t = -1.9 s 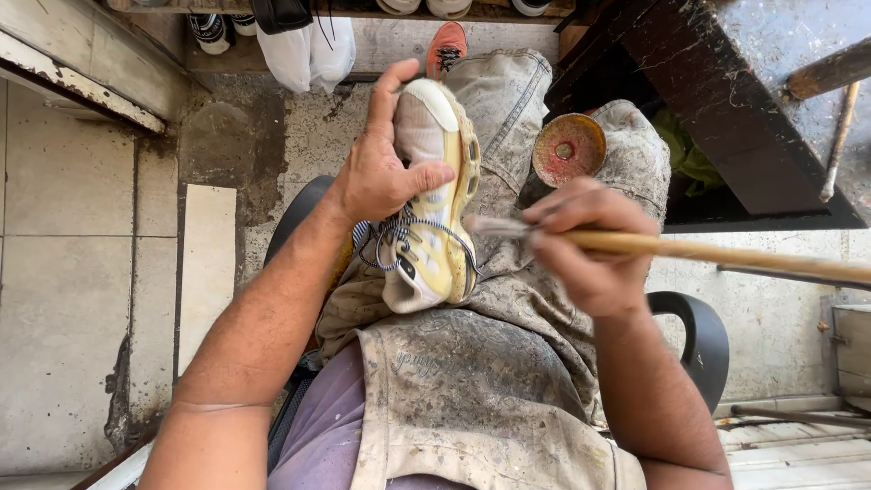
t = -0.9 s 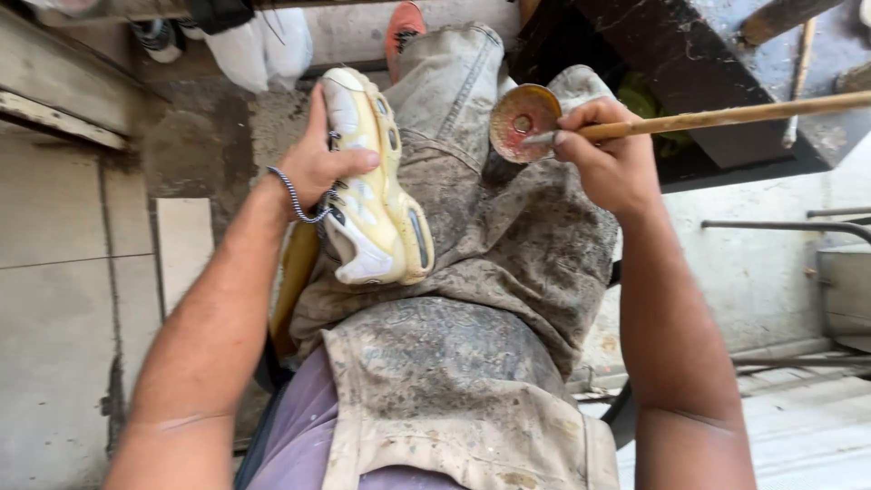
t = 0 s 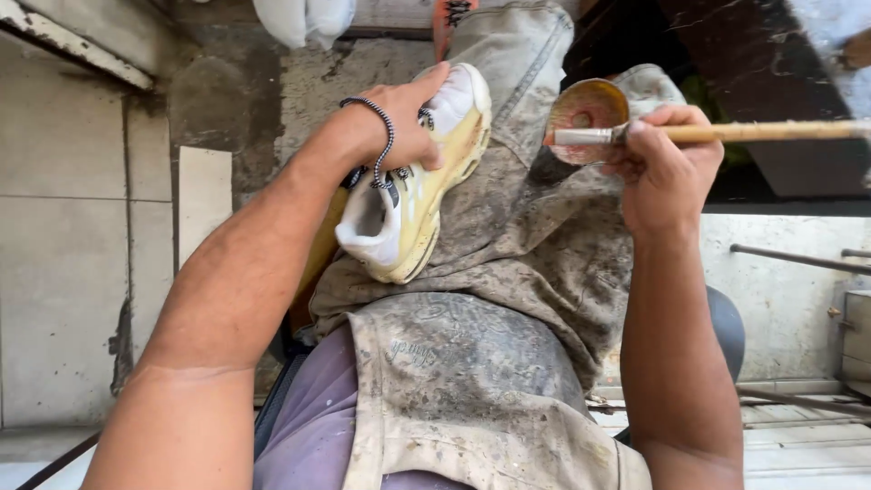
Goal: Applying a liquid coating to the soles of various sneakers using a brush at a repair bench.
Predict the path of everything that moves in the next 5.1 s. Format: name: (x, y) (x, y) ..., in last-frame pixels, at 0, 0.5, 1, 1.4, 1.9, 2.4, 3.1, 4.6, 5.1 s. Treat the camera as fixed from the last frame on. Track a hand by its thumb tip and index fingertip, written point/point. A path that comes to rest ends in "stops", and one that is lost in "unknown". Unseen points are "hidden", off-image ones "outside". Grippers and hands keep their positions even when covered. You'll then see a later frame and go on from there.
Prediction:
long wooden-handled brush: (714, 133) (661, 169) (659, 205) (644, 259) (649, 214) (636, 143) (576, 105) (617, 175) (569, 295)
right hand: (633, 123)/(646, 128) (510, 157)/(525, 150) (512, 144)/(526, 151) (512, 167)/(517, 172) (501, 186)/(500, 191) (493, 177)/(500, 177) (453, 195)/(457, 193) (475, 207)/(485, 196) (389, 282)/(401, 280)

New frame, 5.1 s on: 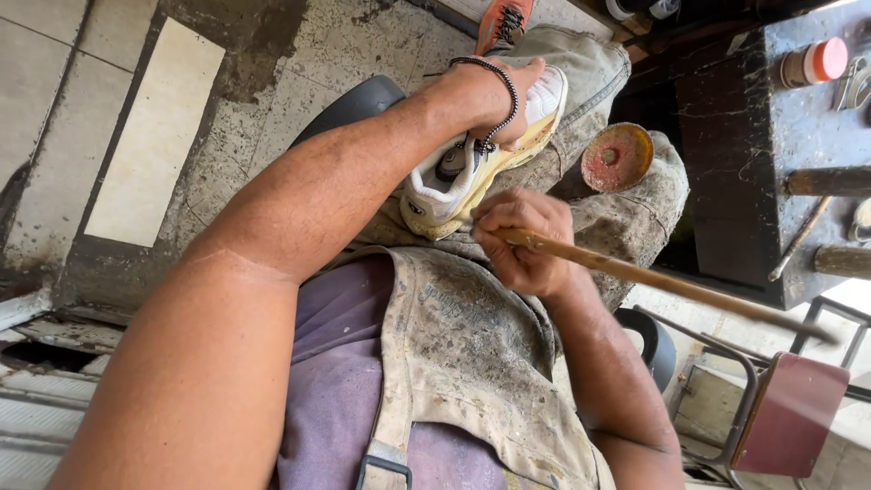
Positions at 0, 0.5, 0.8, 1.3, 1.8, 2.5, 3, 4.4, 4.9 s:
white and yellow sneaker: (487, 152) (495, 158) (488, 153) outside outside outside outside outside hidden
long wooden-handled brush: (651, 279) (783, 300) (780, 294) (757, 246) (768, 266) (775, 274) (822, 330) (805, 281) (801, 157)
black Dolce & Gabbana sneaker with GABBANA label: hidden outside outside outside outside outside outside outside (571, 182)
left hand: (501, 142)/(542, 56) (496, 158)/(482, 79) (437, 235)/(434, 195) outside outside (588, 181)/(662, 117) (585, 177)/(621, 110) (527, 56)/(512, 34) (479, 240)/(479, 205)
right hand: (473, 228)/(483, 230) (684, 260)/(706, 254) (713, 250)/(734, 254) (736, 233)/(752, 230) (748, 242)/(757, 243) (733, 238)/(752, 242) (779, 267)/(809, 276) (780, 266)/(763, 245) (647, 205)/(656, 177)

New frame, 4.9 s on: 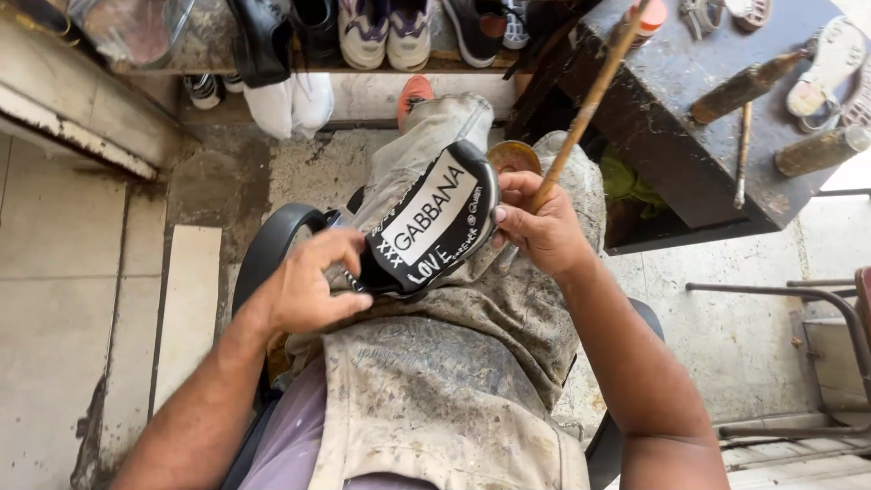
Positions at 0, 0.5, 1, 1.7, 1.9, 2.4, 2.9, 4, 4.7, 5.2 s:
long wooden-handled brush: (582, 120) (572, 140) (603, 158) (510, 149) (505, 154) (497, 155) (500, 156) (510, 173) (494, 189) (519, 179)
black Dolce & Gabbana sneaker with GABBANA label: (429, 222) (419, 220) (393, 212) (390, 219) (388, 219) (397, 222) (399, 222) (420, 214) (394, 225) (407, 202)
left hand: (365, 301)/(351, 274) (465, 230)/(420, 154) (447, 228)/(467, 189) (430, 242)/(436, 226) (432, 259)/(427, 231) (389, 253)/(364, 207) (386, 253)/(365, 204) (373, 178)/(348, 174) (372, 211)/(332, 164) (358, 177)/(347, 141)
right hand: (491, 212)/(490, 187) (490, 213)/(482, 189) (514, 255)/(486, 219) (473, 251)/(466, 220) (472, 255)/(463, 220) (471, 254)/(458, 217) (482, 256)/(468, 222) (502, 249)/(477, 215) (469, 285)/(456, 247) (473, 249)/(479, 193)

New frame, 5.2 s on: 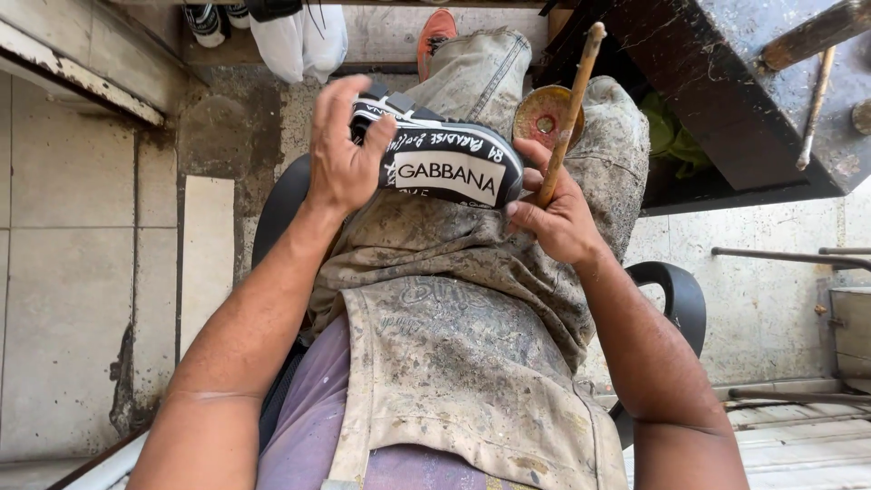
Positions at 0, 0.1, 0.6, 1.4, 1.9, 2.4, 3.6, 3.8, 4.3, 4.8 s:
long wooden-handled brush: (566, 129) (577, 106) (582, 107) (566, 122) (654, 112) (763, 147) (742, 155) (739, 156) (598, 82) (548, 107)
black Dolce & Gabbana sneaker with GABBANA label: (438, 154) (448, 151) (458, 128) (472, 135) (447, 99) (407, 39) outside outside hidden hidden
black Dolce & Gabbana sneaker with DOLCE label: hidden hidden hidden hidden hidden outside outside outside (425, 35) (464, 158)
left hand: (385, 124)/(371, 82) (432, 197)/(421, 106) (447, 141)/(411, 151) (449, 147)/(434, 127) (379, 93)/(374, 110) (373, 70)/(360, 75) outside outside (411, 139)/(381, 144) (506, 153)/(425, 44)
right hand: (509, 208)/(516, 145) (516, 194)/(522, 137) (502, 198)/(505, 148) (512, 175)/(492, 155) (549, 189)/(531, 149) (627, 185)/(626, 156) (625, 198)/(629, 177) (622, 178)/(628, 157) (517, 196)/(517, 143) (499, 242)/(483, 189)

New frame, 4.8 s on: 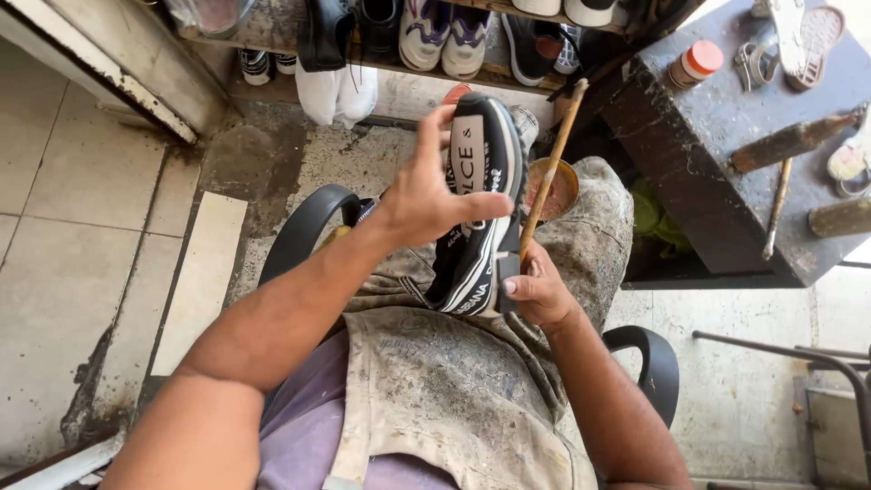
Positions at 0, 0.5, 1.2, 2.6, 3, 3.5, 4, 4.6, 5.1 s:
long wooden-handled brush: (550, 177) (529, 184) (512, 197) (715, 216) (672, 189) (678, 154) (663, 249) (616, 286) (613, 288)
black Dolce & Gabbana sneaker with DOLCE label: (479, 204) (461, 231) (455, 226) (453, 224) (457, 218) stops
left hand: (513, 206)/(457, 113) (488, 212)/(446, 146) (458, 252)/(423, 164) (463, 238)/(431, 160) (462, 240)/(432, 157) (463, 240)/(432, 160) (468, 240)/(440, 159) stops
right hand: (496, 286)/(486, 238) (487, 271)/(482, 231) (478, 268)/(483, 230) (663, 195)/(626, 204) (565, 194)/(569, 180) (569, 176)/(575, 175) (611, 221)/(600, 230) (498, 254)/(498, 253) (492, 249)/(490, 253)

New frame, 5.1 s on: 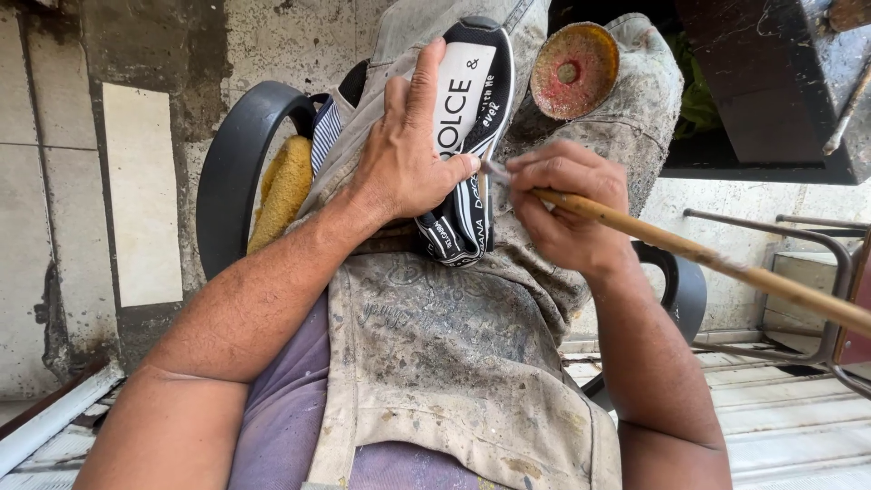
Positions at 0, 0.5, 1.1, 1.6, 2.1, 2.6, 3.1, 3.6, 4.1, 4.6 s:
long wooden-handled brush: (687, 249) (683, 235) (686, 187) (685, 150) (683, 160) (681, 297) (687, 246) (698, 161) (567, 103) (693, 136)
black Dolce & Gabbana sneaker with DOLCE label: (465, 142) (461, 142) (458, 141) (466, 143) (470, 145) (467, 144) (462, 144) (462, 146) (469, 145) (444, 137)
left hand: (474, 161)/(434, 41) (465, 167)/(420, 41) (466, 165)/(420, 42) (473, 171)/(427, 46) (481, 168)/(443, 47) (474, 166)/(438, 44) (469, 169)/(428, 43) (469, 167)/(430, 45) (475, 172)/(434, 46) (457, 159)/(401, 36)
right hand: (514, 186)/(512, 195) (532, 193)/(538, 191) (528, 204)/(534, 201) (519, 200)/(520, 200) (520, 157)/(521, 166) (529, 186)/(538, 192) (530, 195)/(540, 197) (534, 190)/(544, 187) (503, 193)/(504, 193) (584, 209)/(584, 209)

